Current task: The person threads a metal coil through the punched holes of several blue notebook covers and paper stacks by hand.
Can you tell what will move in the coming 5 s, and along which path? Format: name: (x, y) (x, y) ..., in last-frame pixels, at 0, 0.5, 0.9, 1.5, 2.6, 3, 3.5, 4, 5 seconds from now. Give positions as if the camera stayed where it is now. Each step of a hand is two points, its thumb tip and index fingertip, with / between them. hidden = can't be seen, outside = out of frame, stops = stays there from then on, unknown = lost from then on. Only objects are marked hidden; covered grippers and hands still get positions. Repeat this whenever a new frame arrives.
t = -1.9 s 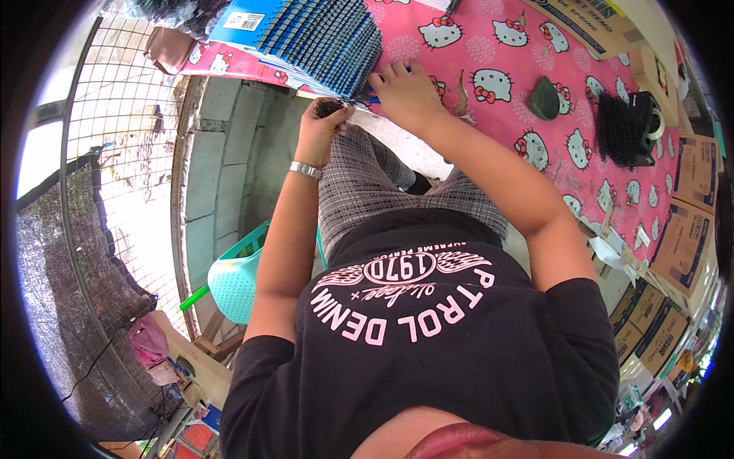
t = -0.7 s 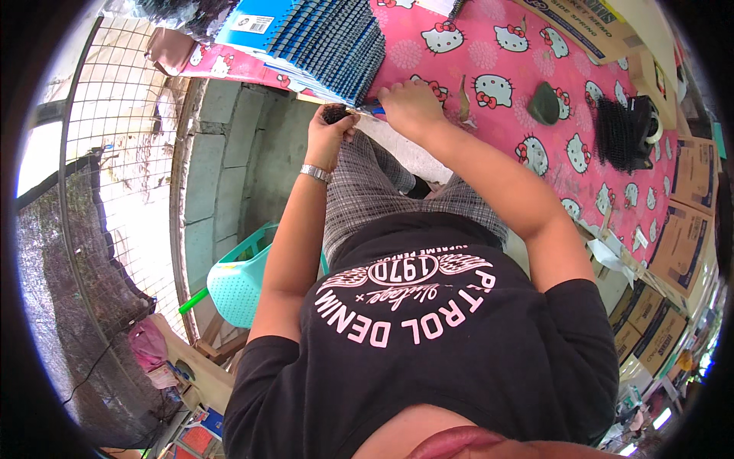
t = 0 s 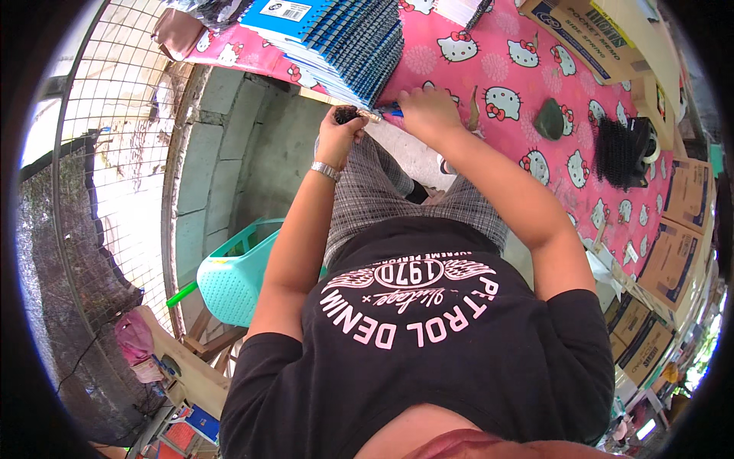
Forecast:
blue-handled cutting pliers: (388, 110) (390, 111) (414, 112) (417, 119) (360, 74) (360, 76) (362, 70) (358, 95) (377, 73)
bunch of black coil offcuts: (345, 114) (353, 118) (293, 103) hidden hidden hidden hidden hidden hidden
left hand: (366, 119)/(357, 112) (367, 120)/(363, 112) (308, 100)/(305, 94) unknown
right hand: (409, 109)/(409, 104) (408, 105)/(408, 97) (412, 118)/(420, 96) (416, 130)/(419, 102) (356, 96)/(362, 44) (348, 93)/(357, 52) (360, 90)/(366, 51) (353, 96)/(349, 81) (375, 86)/(373, 61)

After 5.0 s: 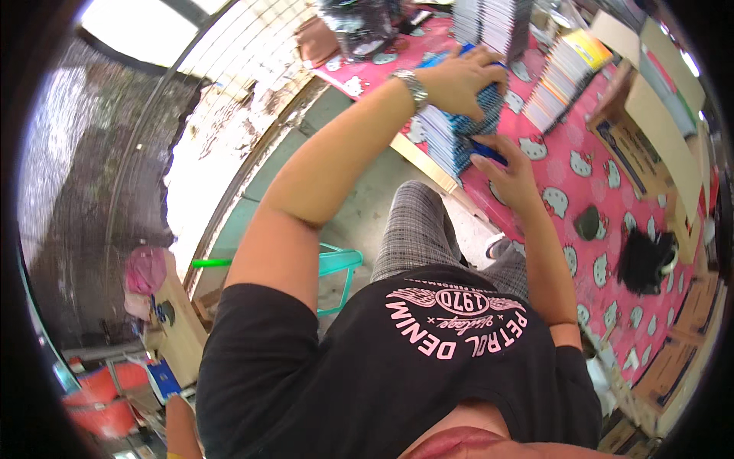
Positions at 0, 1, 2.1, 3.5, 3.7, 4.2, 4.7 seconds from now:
blue-handled cutting pliers: (482, 150) (485, 147) (483, 149) (475, 149) (469, 163) (476, 151) (474, 152)
left hand: (480, 116)/(505, 91) (483, 112)/(508, 89) (481, 106)/(504, 86) (481, 110)/(506, 86) (480, 110)/(505, 87) (475, 107)/(505, 85) (473, 103)/(503, 85)
right hand: (478, 159)/(482, 141) (482, 155)/(492, 132) (480, 157)/(489, 133) (472, 159)/(480, 133) (470, 157)/(460, 157) (474, 159)/(481, 136) (479, 154)/(481, 144)

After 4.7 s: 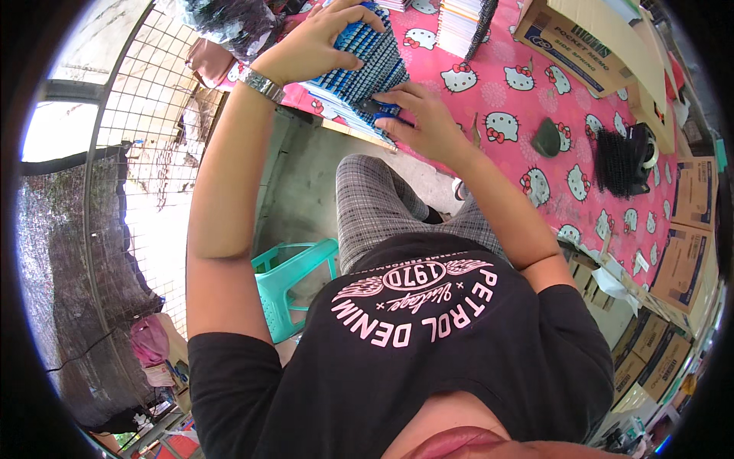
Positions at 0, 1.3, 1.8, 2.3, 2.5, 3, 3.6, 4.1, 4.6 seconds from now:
blue-handled cutting pliers: (378, 111) (381, 120) (387, 115) (387, 122) (384, 123) (384, 133) (392, 124) stops
left hand: (354, 62)/(378, 28) (359, 25)/(360, 18) (354, 22)/(356, 15) (354, 18)/(354, 10) (354, 17)/(354, 8) (349, 16)/(344, 12) (343, 6)/(347, 0) stops
right hand: (383, 111)/(383, 99) (381, 132)/(380, 120) (384, 134)/(384, 107) (385, 129)/(385, 109) (384, 130)/(381, 120) (381, 144)/(379, 128) (385, 137)/(381, 124) (384, 135)/(384, 126) (388, 129)/(388, 115)

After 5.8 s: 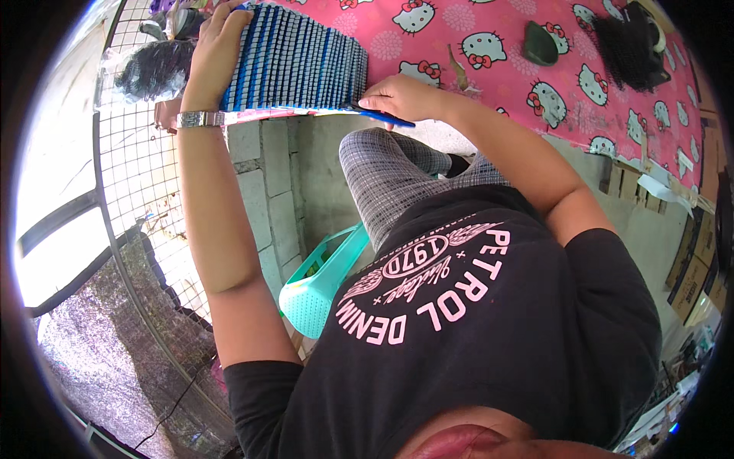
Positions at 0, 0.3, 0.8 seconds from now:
blue-handled cutting pliers: (376, 115) (372, 104) (374, 100)
right hand: (367, 117)/(363, 108) (368, 114)/(365, 99) (370, 108)/(366, 88)

